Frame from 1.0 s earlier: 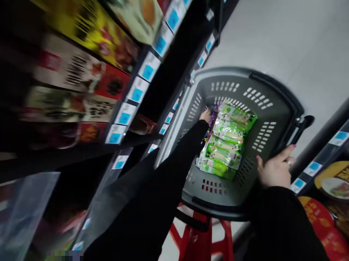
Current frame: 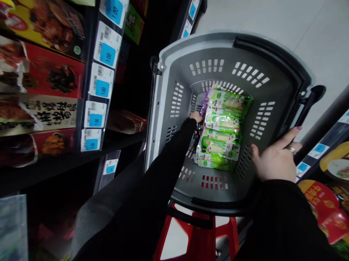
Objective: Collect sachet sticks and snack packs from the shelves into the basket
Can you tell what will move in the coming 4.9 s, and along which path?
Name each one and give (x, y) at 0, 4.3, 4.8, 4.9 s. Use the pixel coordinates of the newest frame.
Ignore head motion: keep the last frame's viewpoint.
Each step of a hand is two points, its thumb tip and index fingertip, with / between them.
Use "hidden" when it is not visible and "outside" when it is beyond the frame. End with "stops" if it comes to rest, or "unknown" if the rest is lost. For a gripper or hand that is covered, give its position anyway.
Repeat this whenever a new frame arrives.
grey shopping basket: (226, 125) (228, 140) (226, 171) (220, 180)
right hand: (252, 143)/(298, 128) (253, 146)/(301, 130) (254, 149)/(294, 134) (262, 168)/(286, 155)

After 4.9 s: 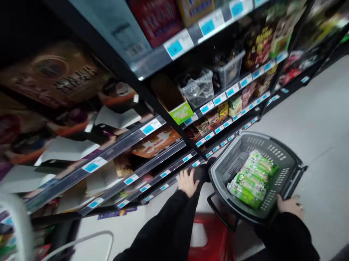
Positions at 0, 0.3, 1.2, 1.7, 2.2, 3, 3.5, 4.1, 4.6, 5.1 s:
left hand: (200, 179)/(195, 171) (197, 192)/(191, 175) (195, 215)/(195, 194) (195, 220)/(195, 196) (203, 211)/(200, 194) (217, 211)/(217, 190) (215, 211)/(216, 199) (199, 140)/(198, 133) (202, 136)/(202, 131) (205, 135)/(202, 130)
right hand: (280, 192)/(299, 197) (279, 254)/(288, 247) unknown

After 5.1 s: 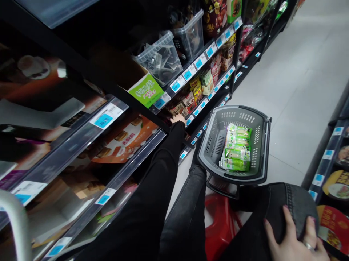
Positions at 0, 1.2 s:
beige snack pack with black lettering: (179, 111) (191, 121)
left hand: (185, 120)/(181, 116) (197, 133)/(194, 133)

